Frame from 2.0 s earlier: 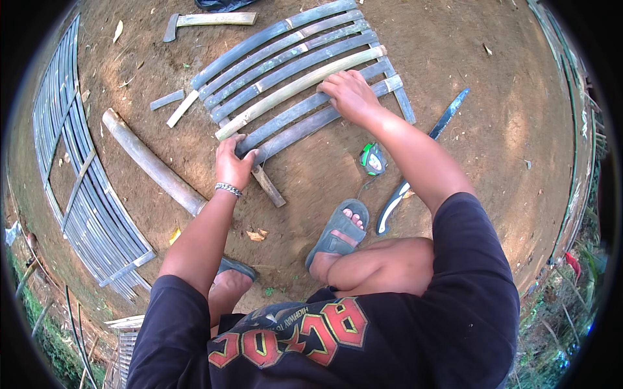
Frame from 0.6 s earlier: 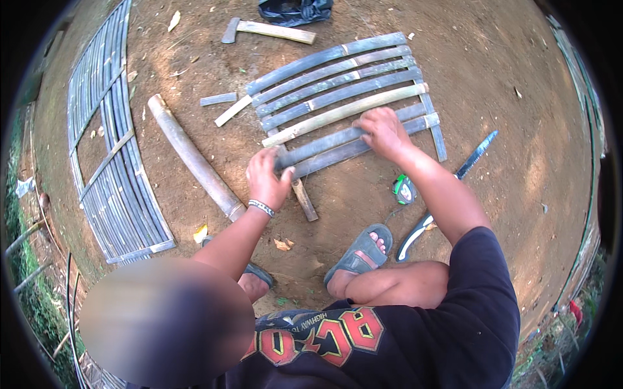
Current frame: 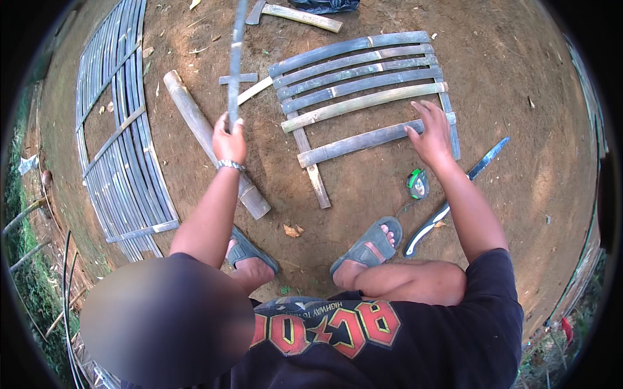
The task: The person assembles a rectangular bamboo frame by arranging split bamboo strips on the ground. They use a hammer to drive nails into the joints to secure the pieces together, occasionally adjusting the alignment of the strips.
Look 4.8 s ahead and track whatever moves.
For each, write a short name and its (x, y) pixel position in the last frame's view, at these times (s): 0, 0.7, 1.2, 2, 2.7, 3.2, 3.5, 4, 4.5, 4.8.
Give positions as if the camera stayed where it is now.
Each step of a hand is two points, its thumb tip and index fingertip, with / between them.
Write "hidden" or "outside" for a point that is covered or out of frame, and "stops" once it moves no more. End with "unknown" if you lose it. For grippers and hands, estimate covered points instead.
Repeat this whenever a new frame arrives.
dark blue-gray bamboo strip: (237, 53) (220, 84) stops
pale yellow-green bamboo strip: (365, 101) (368, 99) (361, 103) (363, 102) (365, 96) (364, 98) (362, 99) (372, 94) (380, 90) (380, 90)
left hand: (241, 121)/(228, 114) (289, 129)/(279, 131) (291, 130)/(286, 132) (291, 129)/(286, 130) (285, 130)/(282, 133) (287, 131)/(283, 134) (286, 136)/(275, 143) (323, 149)/(307, 136) (375, 88)/(351, 60) (378, 89)/(356, 62)
right hand: (409, 127)/(415, 103) (434, 97)/(450, 89) (432, 88)/(442, 87) (435, 86)/(443, 86) (431, 79)/(437, 79) (432, 80)/(439, 80) (430, 81)/(436, 76) (417, 86)/(432, 77) (419, 86)/(433, 78) (421, 90)/(437, 81)

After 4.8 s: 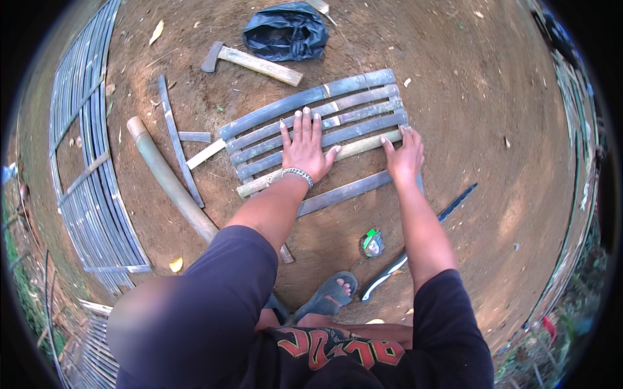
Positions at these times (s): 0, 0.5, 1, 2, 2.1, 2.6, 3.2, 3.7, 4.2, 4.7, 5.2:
pale yellow-green bamboo strip: (343, 152) (343, 152) (343, 152) (343, 152) (343, 152) (343, 152) (343, 152) (343, 152) (343, 152) (329, 153) (327, 151)
small metal nail: hidden hidden hidden hidden hidden (375, 240) (344, 229) (350, 226) hidden hidden hidden
right hand: (385, 142)/(403, 130) (278, 53)/(271, 47) (294, 29)/(298, 27) (369, 152)/(372, 142) (373, 181)/(376, 171) (374, 243)/(375, 241) (351, 230)/(351, 229) (354, 226)/(353, 226) (384, 163)/(386, 155) (399, 136)/(402, 119) (396, 134)/(401, 119)

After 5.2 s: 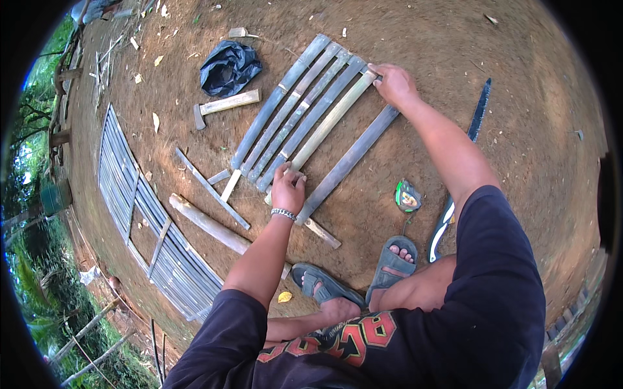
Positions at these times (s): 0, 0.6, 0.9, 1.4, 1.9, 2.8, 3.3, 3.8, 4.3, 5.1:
pale yellow-green bamboo strip: (318, 134) (335, 115) (328, 120) stops
wooden-handled hatchet: (223, 104) (223, 104) (223, 104) (223, 104) (221, 104) (420, 87) (406, 115) (407, 116) (388, 132) (397, 107)
left hand: (302, 180)/(300, 177) (326, 127)/(324, 123) (367, 78)/(364, 75) (374, 80)/(373, 78) (381, 81)/(380, 81) (370, 76)/(365, 74) (367, 75)/(362, 74) (365, 77)/(361, 76) (365, 75)/(363, 73) (369, 76)/(366, 73)
right hand: (375, 82)/(371, 67) (364, 86)/(372, 68) (370, 87)/(373, 69) (379, 76)/(386, 53) (252, 98)/(246, 91) (414, 159)/(424, 139) (403, 183)/(412, 161) (401, 183)/(405, 163) (388, 195)/(390, 177) (398, 158)/(406, 149)

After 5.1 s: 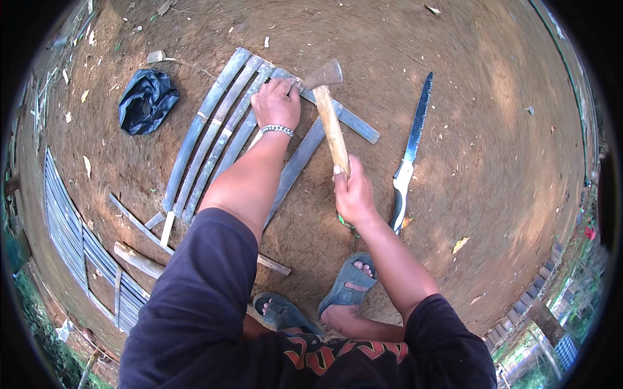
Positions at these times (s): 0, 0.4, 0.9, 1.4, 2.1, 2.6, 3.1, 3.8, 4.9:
wooden-handled hatchet: (329, 119) (328, 113) (323, 108) (325, 107) (322, 109) (324, 109) (334, 94) (330, 105) (335, 104)
left hand: (295, 87)/(292, 84) (297, 88)/(295, 83) (297, 89)/(296, 85) (297, 88)/(296, 84) (298, 89)/(296, 85) (285, 85)/(270, 66) (288, 85)/(273, 66) (289, 85)/(275, 65) unknown
right hand: (336, 174)/(343, 162) (342, 160)/(350, 138) (342, 156)/(347, 132) (343, 154)/(349, 128) (344, 154)/(348, 128) (344, 156)/(350, 130) (347, 149)/(356, 120) (347, 154)/(355, 130) (345, 155)/(354, 141)

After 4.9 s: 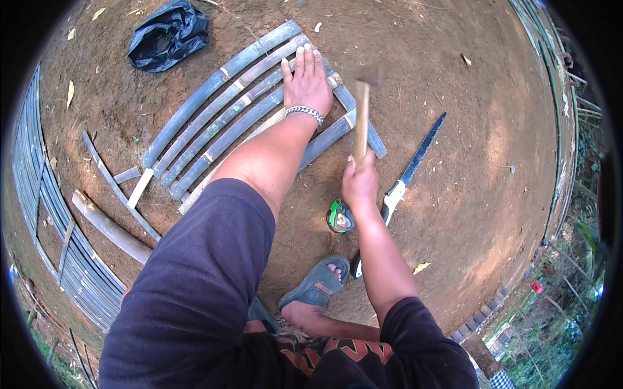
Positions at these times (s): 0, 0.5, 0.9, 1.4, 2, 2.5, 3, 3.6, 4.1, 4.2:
wooden-handled hatchet: (362, 113) (382, 114) (416, 140) (362, 116) (354, 111) (354, 111) (358, 109) (361, 108) (365, 105) (365, 101)
right hand: (350, 162)/(361, 152) (352, 154)/(363, 147) (358, 158)/(369, 152) (350, 162)/(361, 156) (349, 155)/(359, 147) (348, 156)/(358, 146) (352, 155)/(361, 146) (354, 152)/(363, 143) (355, 148)/(368, 136) (357, 146)/(370, 133)

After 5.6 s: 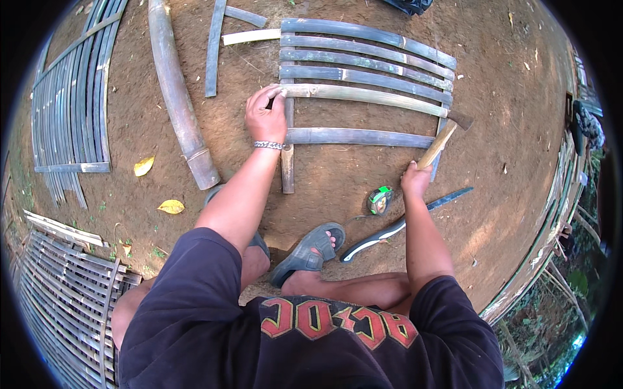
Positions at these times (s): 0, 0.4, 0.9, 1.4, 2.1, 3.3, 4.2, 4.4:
wooden-handled hatchet: (441, 139) (441, 139) (441, 139) (442, 140) (443, 140) (338, 113) (328, 118) (336, 117)
right hand: (412, 161)/(419, 163) (410, 162)/(419, 163) (411, 162)/(419, 163) (412, 163)/(420, 163) (411, 163)/(420, 164) (345, 160)/(353, 145) stops

